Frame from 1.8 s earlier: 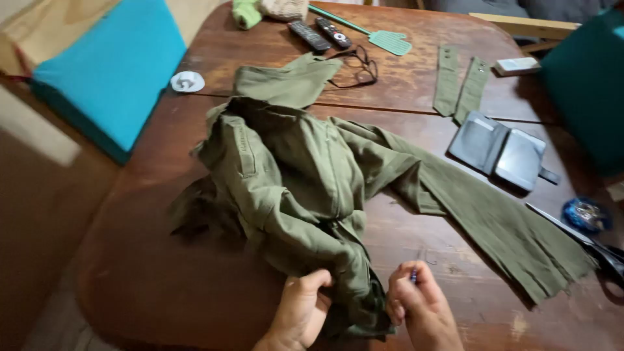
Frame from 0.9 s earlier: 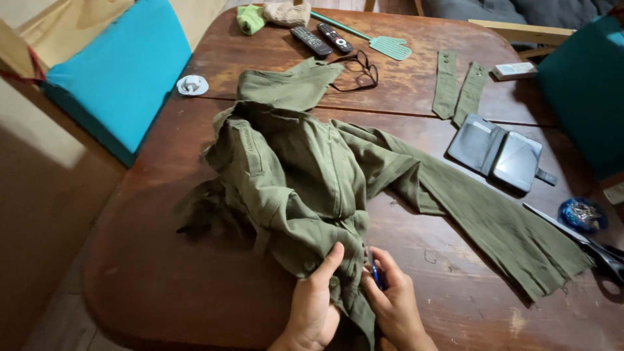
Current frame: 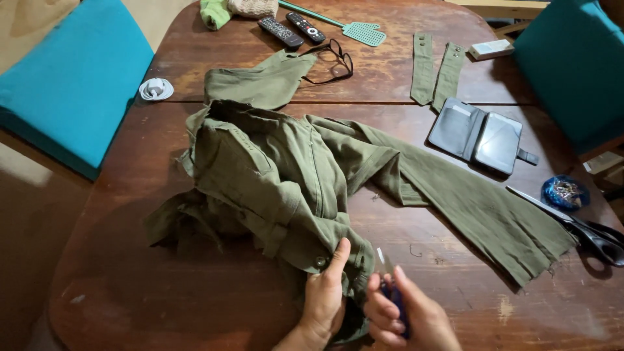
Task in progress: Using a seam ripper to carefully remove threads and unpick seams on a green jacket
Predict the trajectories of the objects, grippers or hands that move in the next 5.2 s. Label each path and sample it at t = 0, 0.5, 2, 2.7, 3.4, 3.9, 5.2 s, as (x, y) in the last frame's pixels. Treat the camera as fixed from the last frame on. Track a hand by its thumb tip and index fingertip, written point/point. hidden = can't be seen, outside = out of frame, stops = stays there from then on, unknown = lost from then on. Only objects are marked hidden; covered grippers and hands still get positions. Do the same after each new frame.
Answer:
blue-handled thread snips (seam ripper): (393, 289) (383, 295) (377, 294) stops
left hand: (347, 242)/(351, 247) (349, 247)/(344, 234) (346, 247)/(341, 232) (343, 248)/(347, 247) stops
right hand: (396, 267)/(370, 286) (381, 270)/(366, 290) (371, 267)/(362, 291) stops

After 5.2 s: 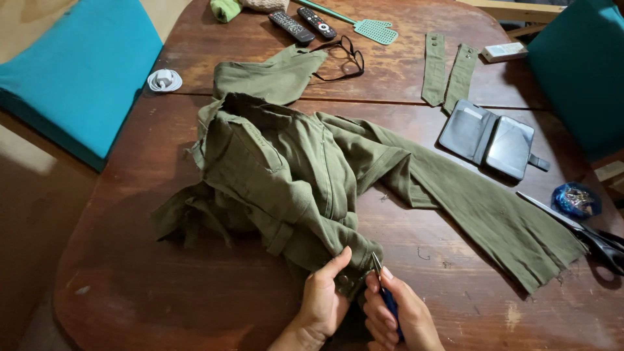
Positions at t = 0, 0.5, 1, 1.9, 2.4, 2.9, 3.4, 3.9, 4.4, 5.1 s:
olive green jacket: (291, 181) (291, 181) (290, 181) (289, 182) (289, 184) (283, 186) (274, 201) (322, 187) (326, 185) (329, 184)
blue-handled thread snips (seam ripper): (387, 295) (385, 293) (387, 296) (388, 294) (405, 285) (420, 302) (433, 316) (444, 328) (437, 282) (424, 226)
left hand: (350, 249)/(357, 251) (349, 252)/(355, 254) (349, 249)/(358, 255) (348, 249)/(358, 254) (347, 245)/(360, 242) (313, 259)/(318, 239) (251, 285)/(243, 234) (403, 225)/(408, 192) (409, 259)/(416, 201) (405, 268)/(409, 195)
right hand: (383, 269)/(371, 290) (380, 266)/(370, 291) (382, 269)/(372, 290) (382, 269)/(372, 291) (410, 260)/(390, 275) (332, 328)/(364, 281) (329, 338)/(320, 280) (416, 331)/(422, 309) (424, 279)/(419, 263) (422, 231)/(421, 225)

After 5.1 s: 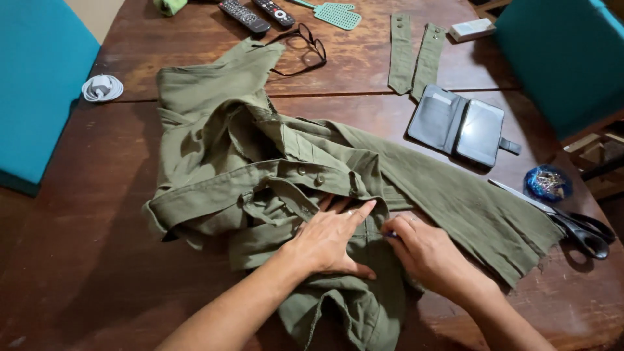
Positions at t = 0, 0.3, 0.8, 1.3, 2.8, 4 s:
blue-handled thread snips (seam ripper): (390, 234) (385, 244) (384, 246) (383, 244) (373, 247) (383, 260)
left hand: (373, 280)/(374, 199) (372, 280)/(372, 200) (371, 281)/(370, 207) (374, 281)/(373, 201) (364, 279)/(354, 201) (367, 279)/(361, 210)
right hand: (388, 239)/(387, 233) (390, 248)/(382, 247) (376, 248)/(377, 240) (375, 249)/(378, 239) (366, 246)/(353, 227) (384, 258)/(364, 245)

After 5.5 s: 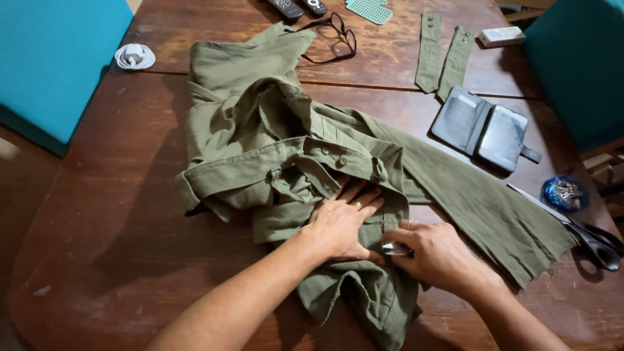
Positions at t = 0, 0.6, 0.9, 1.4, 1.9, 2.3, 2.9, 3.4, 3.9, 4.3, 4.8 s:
blue-handled thread snips (seam ripper): (396, 249) (394, 251) (406, 241) (401, 235) (396, 233) (402, 229) (379, 229) (433, 214) (398, 220) (399, 217) (393, 222)
right hand: (392, 253)/(385, 243) (383, 256)/(377, 231) (401, 252)/(400, 237) (394, 235)/(407, 240) (390, 235)/(404, 239) (400, 233)/(408, 234) (373, 237)/(385, 223) (422, 235)/(424, 213) (393, 233)/(400, 221) (390, 231)/(397, 217) (390, 234)/(395, 224)

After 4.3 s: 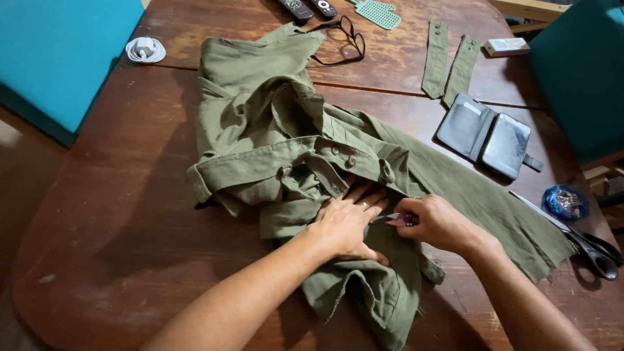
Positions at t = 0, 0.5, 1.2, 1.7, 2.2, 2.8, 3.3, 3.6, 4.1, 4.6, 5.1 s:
blue-handled thread snips (seam ripper): (404, 219) (398, 224) (408, 222) (425, 225) (405, 227) (432, 224) (402, 225) (414, 217) (405, 223) (399, 227) (433, 227)
left hand: (386, 265)/(384, 205) (386, 264)/(383, 205) (383, 262)/(380, 208) (408, 247)/(400, 206) (412, 265)/(401, 205) (409, 264)/(398, 205) stops
right hand: (395, 233)/(401, 219) (395, 236)/(400, 226) (402, 235)/(408, 218) (414, 234)/(412, 222) (400, 241)/(414, 225) (422, 237)/(424, 223) (398, 239)/(409, 225) (407, 232)/(413, 213) (399, 238)/(405, 224) (395, 240)/(400, 222) (425, 245)/(415, 218)

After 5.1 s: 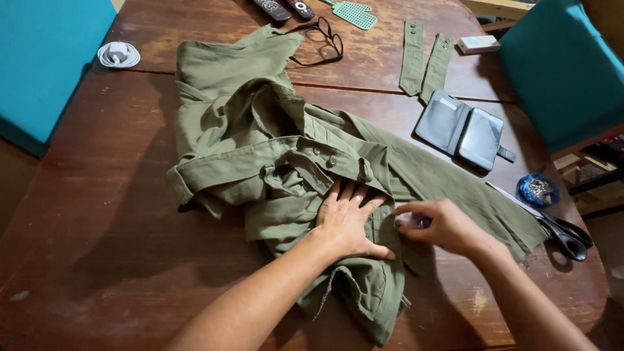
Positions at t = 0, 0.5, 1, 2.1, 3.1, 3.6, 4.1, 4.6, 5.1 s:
blue-handled thread snips (seam ripper): (413, 220) (419, 238) (416, 241) (425, 227) (426, 226) (408, 229) (427, 218) (399, 228) (385, 231)
right hand: (406, 238)/(396, 212) (407, 247)/(398, 232) (410, 253)/(396, 230) (409, 233)/(408, 220) (414, 242)/(414, 225) (400, 243)/(405, 229) (417, 234)/(419, 220) (392, 242)/(391, 225) (383, 241)/(388, 229)

